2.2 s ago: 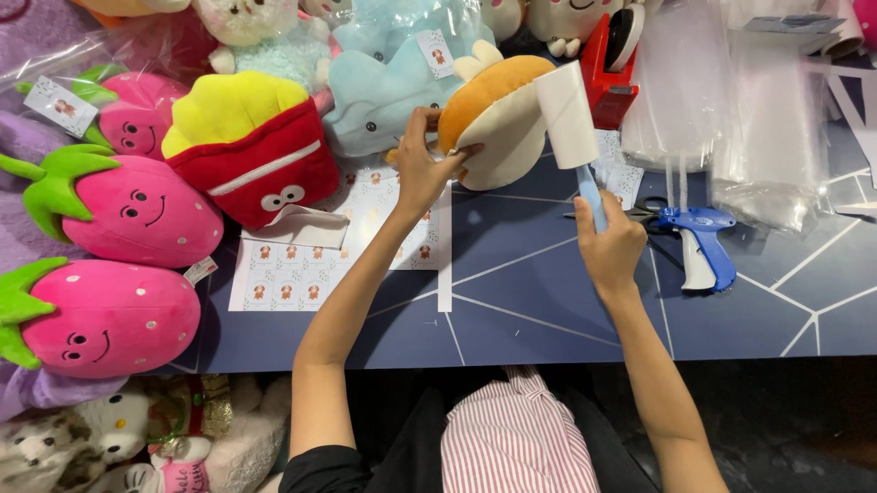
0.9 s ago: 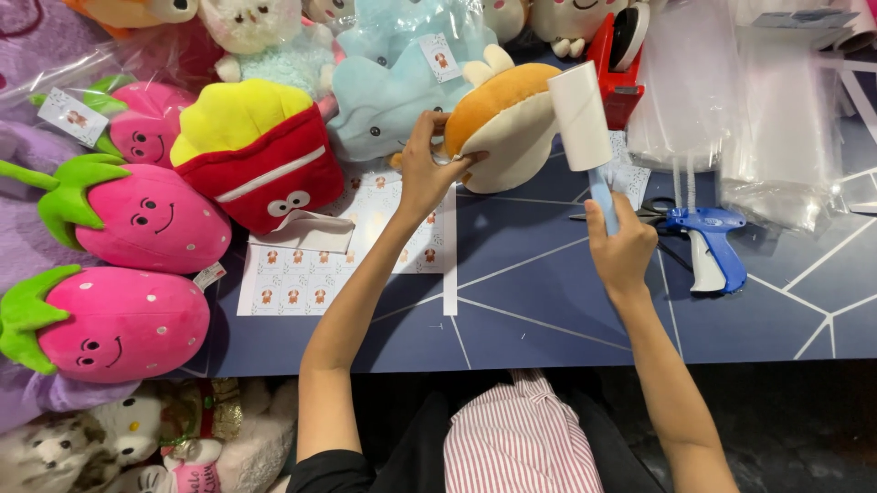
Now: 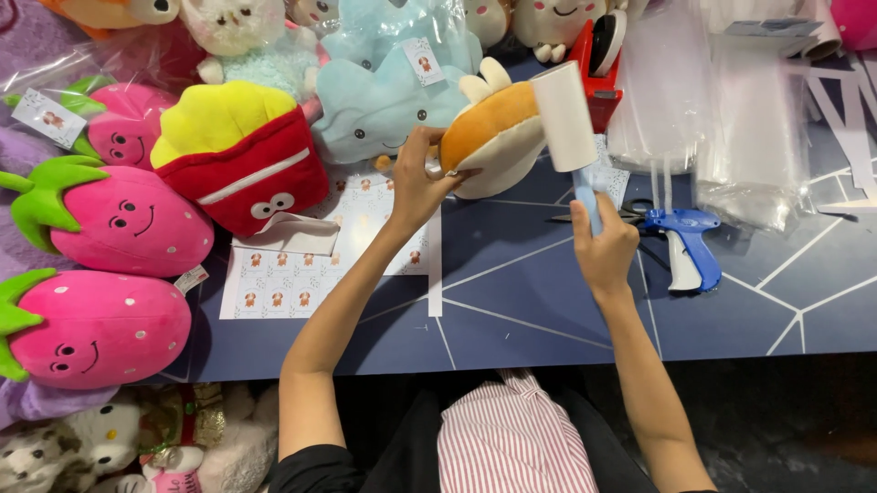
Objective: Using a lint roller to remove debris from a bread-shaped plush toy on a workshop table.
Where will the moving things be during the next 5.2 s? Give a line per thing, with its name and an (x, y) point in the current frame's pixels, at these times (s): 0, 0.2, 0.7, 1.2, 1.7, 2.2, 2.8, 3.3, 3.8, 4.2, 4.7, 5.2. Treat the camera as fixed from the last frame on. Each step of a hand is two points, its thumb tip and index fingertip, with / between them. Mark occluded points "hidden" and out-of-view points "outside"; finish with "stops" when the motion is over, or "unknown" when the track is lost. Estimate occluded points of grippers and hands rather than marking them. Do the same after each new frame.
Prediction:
bread-shaped plush toy: (495, 137) (493, 136) (495, 133) (492, 128) (484, 121) (487, 124) (487, 126) (489, 127) (481, 127) (494, 131) stops
lint roller with blue handle: (570, 138) (571, 140) (575, 134) (513, 160) (513, 152) (500, 159) (499, 155) (501, 153) (519, 145) (581, 116) (541, 123) (503, 148)
left hand: (480, 169)/(450, 134) (472, 170)/(447, 137) (471, 167)/(444, 135) (469, 159)/(441, 125) (460, 152)/(435, 121) (458, 153)/(436, 120) (454, 157)/(432, 125) (458, 160)/(435, 129) (463, 160)/(437, 128) (465, 165)/(443, 134) (466, 168)/(445, 137) (463, 165)/(440, 132)
right hand: (574, 199)/(581, 204) (576, 208)/(579, 212) (580, 198)/(558, 207) (540, 210)/(556, 199) (531, 202)/(548, 200) (517, 214)/(535, 212) (525, 209)/(539, 190) (531, 211)/(543, 187) (533, 206)/(542, 200) (586, 174)/(590, 165) (554, 188)/(571, 168) (528, 207)/(539, 189)

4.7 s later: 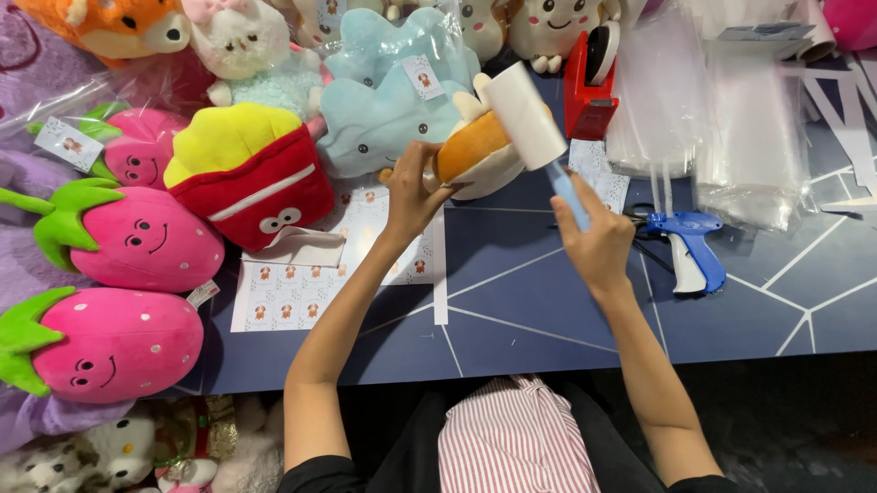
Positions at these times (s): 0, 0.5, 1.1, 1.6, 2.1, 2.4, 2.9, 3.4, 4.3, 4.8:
lint roller with blue handle: (536, 134) (500, 159) (522, 150) (525, 156) (566, 141) (535, 147) (506, 167) (565, 139) (572, 129) (587, 131)
right hand: (551, 196)/(567, 177) (527, 216)/(537, 197) (538, 208)/(545, 200) (538, 218)/(550, 203) (565, 202)/(568, 192) (542, 209)/(551, 216) (525, 220)/(539, 227) (563, 203)/(549, 213) (577, 187)/(564, 184) (584, 196)/(566, 190)

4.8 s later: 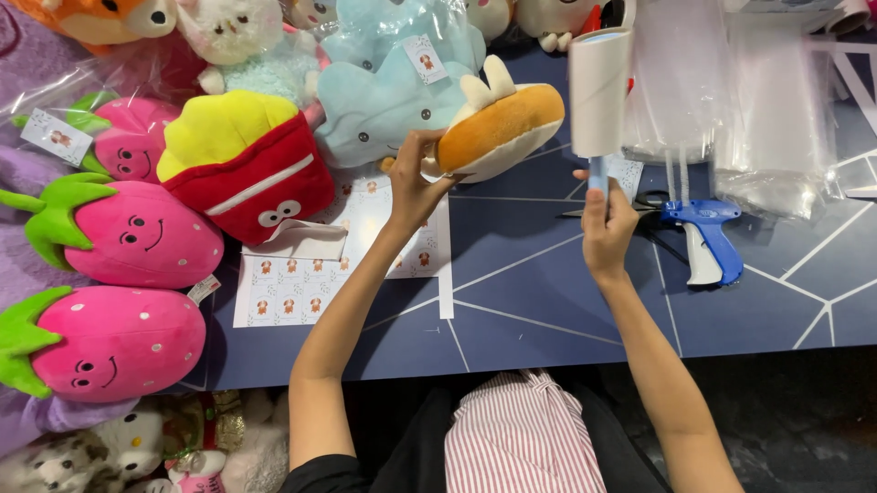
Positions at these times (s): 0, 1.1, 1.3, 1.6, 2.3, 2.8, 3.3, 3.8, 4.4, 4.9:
bread-shaped plush toy: (500, 130) (498, 127) (489, 130) (494, 127) (495, 123) (488, 164) (502, 161) (500, 159) (504, 153) (494, 152)
lint roller with blue handle: (599, 118) (601, 110) (547, 145) (557, 130) (597, 108) (550, 124) (580, 117) (555, 126) (518, 164) (544, 148)
left hand: (470, 166)/(446, 132) (472, 164)/(447, 130) (473, 164)/(447, 130) (474, 163)/(446, 128) (470, 157)/(442, 124) (471, 120)/(458, 117) (488, 151)/(464, 109) (484, 225)/(452, 150) (497, 223)/(438, 144) (496, 222)/(441, 144)
right hand: (594, 187)/(576, 180) (596, 178)/(571, 185) (555, 210)/(554, 207) (564, 194)/(555, 191) (593, 177)/(572, 185) (566, 182)/(559, 197) (590, 177)/(574, 188) (573, 185)/(574, 187) (540, 216)/(549, 216) (561, 200)/(568, 206)

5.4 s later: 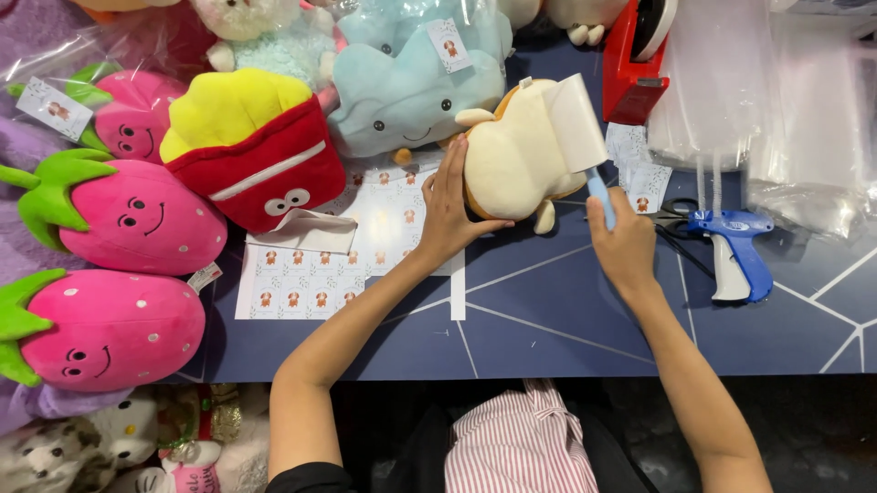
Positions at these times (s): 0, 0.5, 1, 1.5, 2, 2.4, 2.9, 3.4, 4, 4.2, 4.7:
lint roller with blue handle: (581, 141) (577, 143) (588, 133) (578, 138) (573, 141) (550, 157) (562, 153) (567, 150) (552, 155) (575, 146) (592, 137)
left hand: (516, 225)/(465, 141) (515, 226)/(465, 140) (511, 220)/(448, 136) (494, 206)/(465, 146) (478, 192)/(458, 139) (482, 196)/(458, 141) (486, 199)/(457, 140) stops
right hand: (593, 200)/(599, 205) (592, 200)/(593, 205) (595, 195)/(603, 208) (591, 196)/(600, 212) (579, 201)/(591, 214) (566, 209)/(585, 212) (577, 206)/(590, 215) (578, 207)/(592, 216) (565, 212)/(579, 221) (579, 206)/(587, 217) (592, 197)/(599, 215)

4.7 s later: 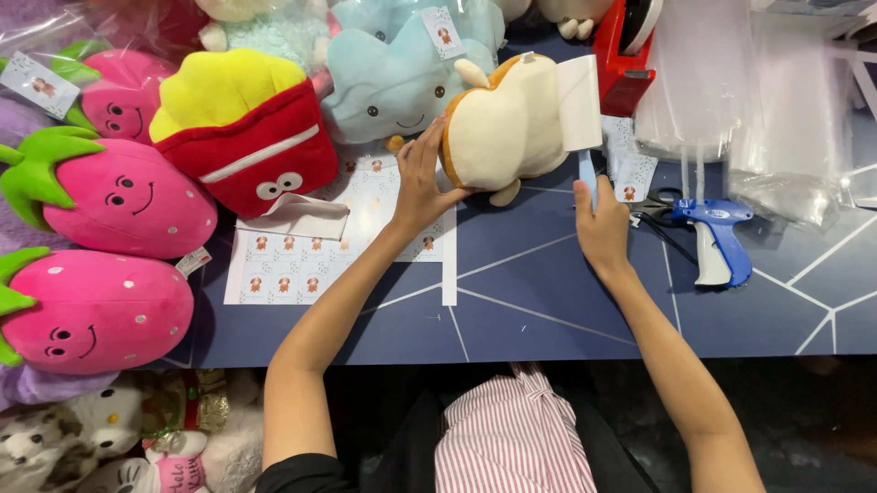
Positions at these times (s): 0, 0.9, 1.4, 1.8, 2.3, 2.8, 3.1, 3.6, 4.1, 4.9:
lint roller with blue handle: (581, 123) (498, 178) (512, 162) (580, 126) (582, 123) (559, 132) (518, 157) (574, 126) (573, 127) (536, 145)
right hand: (581, 182)/(587, 201) (524, 221)/(547, 221) (531, 212)/(552, 215) (574, 188)/(586, 196) (577, 181)/(587, 196) (561, 191)/(576, 201) (532, 209)/(555, 214) (572, 185)/(580, 201) (569, 185)/(582, 195) (541, 202)/(561, 202)

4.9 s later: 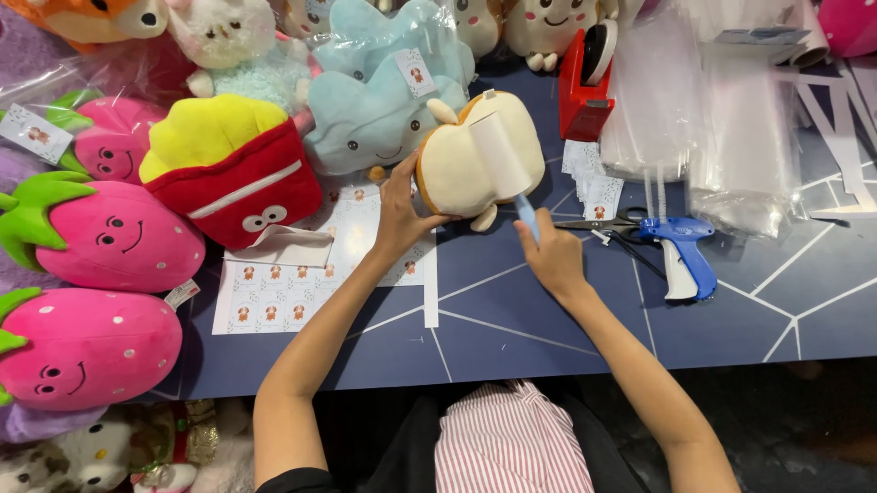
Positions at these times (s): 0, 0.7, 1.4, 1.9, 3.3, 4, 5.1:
lint roller with blue handle: (508, 173) (487, 190) (489, 183) (543, 153) (537, 156) (559, 152) (497, 183)
right hand: (516, 226)/(535, 224) (504, 236)/(524, 236) (509, 232)/(527, 233) (540, 210)/(555, 216) (538, 211)/(551, 219) (552, 206)/(561, 218) (516, 229)/(534, 227)

